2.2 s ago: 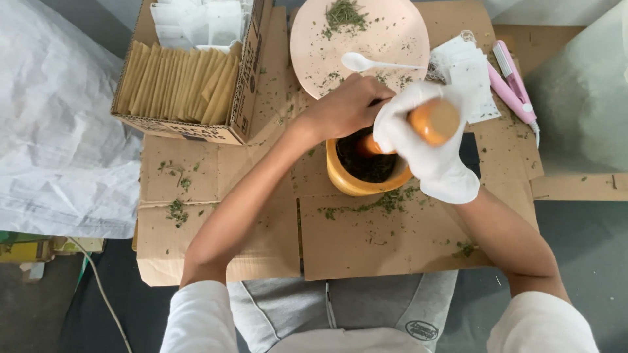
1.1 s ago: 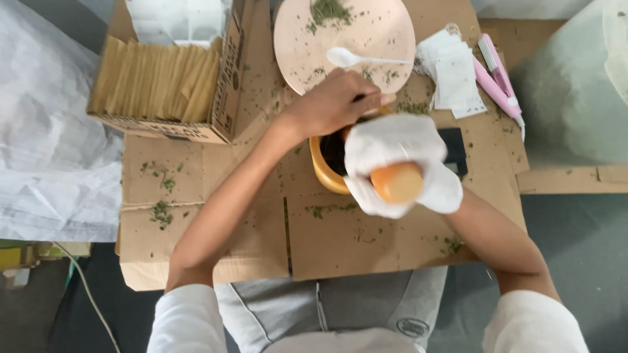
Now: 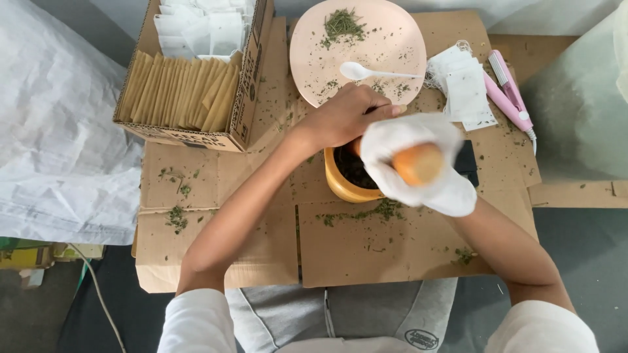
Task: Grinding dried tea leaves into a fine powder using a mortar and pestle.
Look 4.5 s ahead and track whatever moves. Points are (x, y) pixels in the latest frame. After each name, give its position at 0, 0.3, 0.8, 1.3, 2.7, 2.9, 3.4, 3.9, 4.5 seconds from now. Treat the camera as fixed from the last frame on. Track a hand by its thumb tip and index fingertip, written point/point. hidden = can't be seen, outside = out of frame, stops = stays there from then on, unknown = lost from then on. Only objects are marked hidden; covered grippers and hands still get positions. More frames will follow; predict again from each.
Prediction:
orange wooden pestle: (395, 156) (407, 143) (395, 162) (415, 137) (404, 160) (390, 164) (400, 143) (402, 144) (397, 170)
left hand: (397, 110)/(375, 134) (393, 110)/(373, 135) (397, 107)/(373, 133) (395, 108)/(372, 131) (402, 110)/(367, 127) (402, 111)/(365, 125) (390, 109)/(369, 133) stops
right hand: (359, 165)/(371, 164) (379, 150)/(385, 146) (359, 166)/(362, 159) (402, 124)/(401, 125) (367, 156)/(376, 162) (357, 158)/(369, 168) (369, 154)/(380, 153) (375, 132)/(382, 136) (365, 179)/(368, 178)

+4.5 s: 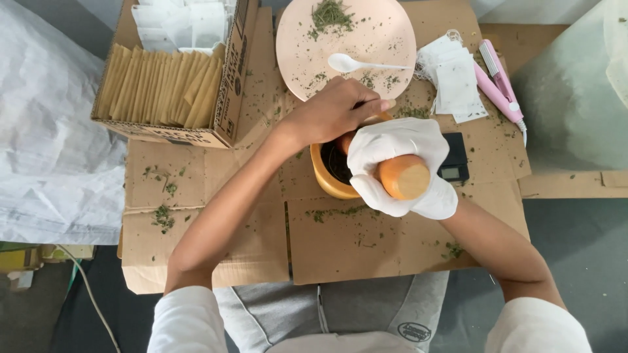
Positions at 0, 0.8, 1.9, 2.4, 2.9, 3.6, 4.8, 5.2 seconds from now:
orange wooden pestle: (385, 165) (378, 168) (393, 151) (387, 150) (395, 136) (381, 152) (398, 149) (397, 117)
left hand: (384, 103)/(359, 128) (384, 101)/(358, 125) (384, 105)/(362, 130) (388, 107)/(366, 133) (383, 108)/(358, 129) (386, 105)/(362, 129) (388, 94)/(353, 112) (374, 96)/(357, 118)
right hand: (352, 174)/(355, 173) (330, 182)/(348, 177) (356, 177)/(369, 166) (345, 154)/(353, 155) (378, 126)/(386, 127) (347, 158)/(358, 165) (367, 134)/(386, 146) (378, 91)/(380, 97)

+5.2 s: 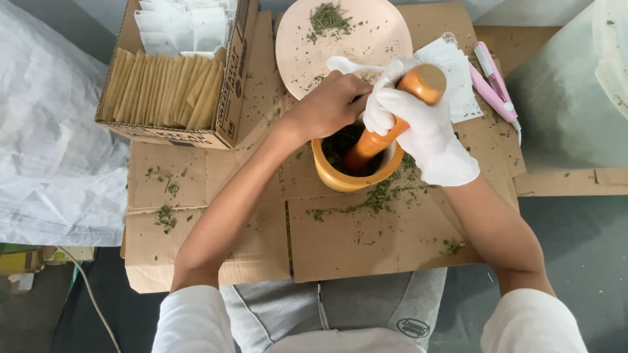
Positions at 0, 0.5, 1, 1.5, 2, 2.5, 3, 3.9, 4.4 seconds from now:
orange wooden pestle: (394, 120) (386, 145) (387, 137) (392, 122) (389, 130) (370, 158) (375, 160) (392, 144) (392, 133)
left hand: (372, 100)/(356, 122) (376, 96)/(355, 123) (374, 97)/(356, 124) (375, 102)/(361, 126) (374, 105)/(361, 129) (379, 110)/(363, 134) (384, 104)/(359, 129) (379, 98)/(360, 127) (377, 99)/(358, 127)
right hand: (376, 95)/(378, 101) (365, 123)/(366, 131) (371, 113)/(372, 120) (362, 104)/(372, 116) (358, 127)/(364, 132) (351, 149)/(365, 145) (334, 173)/(342, 163) (371, 144)/(380, 145) (357, 134)/(364, 140)

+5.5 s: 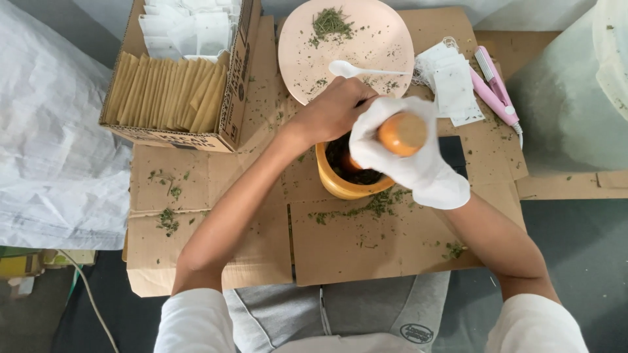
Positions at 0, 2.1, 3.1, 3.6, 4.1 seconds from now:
orange wooden pestle: (387, 144) (381, 140) (377, 156) (390, 143) (380, 150)
right hand: (356, 118)/(362, 121) (396, 108)/(398, 116) (345, 152)/(357, 149) (357, 124)/(364, 144) (340, 148)/(353, 145)

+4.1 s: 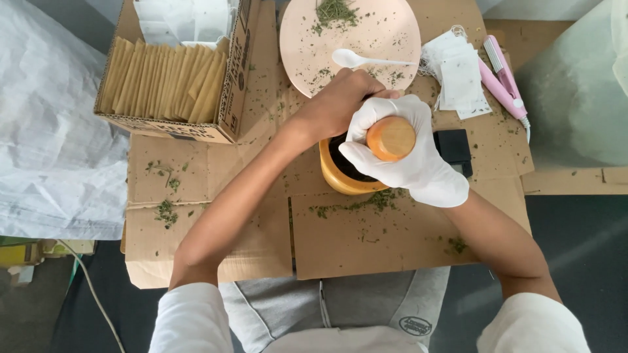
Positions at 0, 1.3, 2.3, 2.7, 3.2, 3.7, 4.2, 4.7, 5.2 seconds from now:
orange wooden pestle: (385, 144) (392, 130) (393, 131) (398, 131) (427, 108) (396, 116) (399, 142) (391, 152) (397, 123)
left hand: (394, 99)/(365, 123) (381, 106)/(372, 119) (387, 99)/(367, 122) (398, 95)/(363, 115) (400, 93)/(371, 120) (383, 101)/(374, 119) (386, 95)/(366, 121) (389, 93)/(365, 119) (385, 102)/(371, 123)
right hand: (343, 142)/(357, 138) (350, 126)/(359, 119) (373, 143)/(390, 119) (382, 133)/(390, 114) (406, 94)/(420, 82) (375, 99)/(386, 111) (363, 128)/(374, 134) (356, 117)/(367, 122) (381, 94)/(386, 107)

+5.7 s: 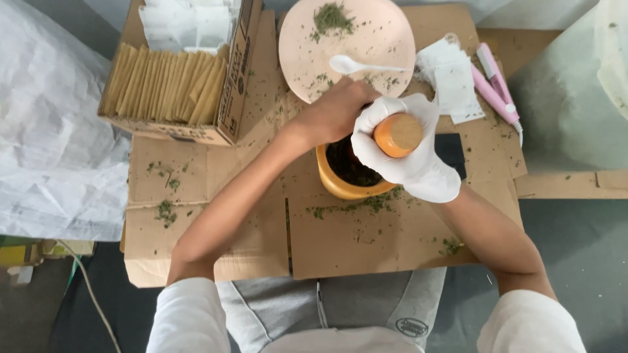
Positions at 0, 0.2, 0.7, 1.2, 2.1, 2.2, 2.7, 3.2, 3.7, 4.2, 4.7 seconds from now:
orange wooden pestle: (388, 143) (387, 150) (397, 138) (388, 156) (385, 154) (385, 154) (377, 159) (384, 144) (388, 149) (407, 122) (390, 128)
left hand: (382, 112)/(374, 133) (391, 106)/(367, 131) (384, 104)/(363, 127) (391, 98)/(363, 124) (391, 98)/(363, 124) (392, 100)/(362, 125) (392, 99)/(361, 123) (392, 102)/(363, 126) (388, 100)/(362, 124) (381, 101)/(361, 125) (388, 107)/(366, 130)
right hand: (358, 116)/(364, 125) (352, 128)/(359, 130) (378, 129)/(385, 128) (367, 139)/(378, 147) (351, 150)/(362, 155) (350, 150)/(361, 155) (350, 152)/(363, 159) (355, 128)/(377, 138) (357, 123)/(370, 131) (375, 111)/(387, 116) (351, 122)/(364, 132)

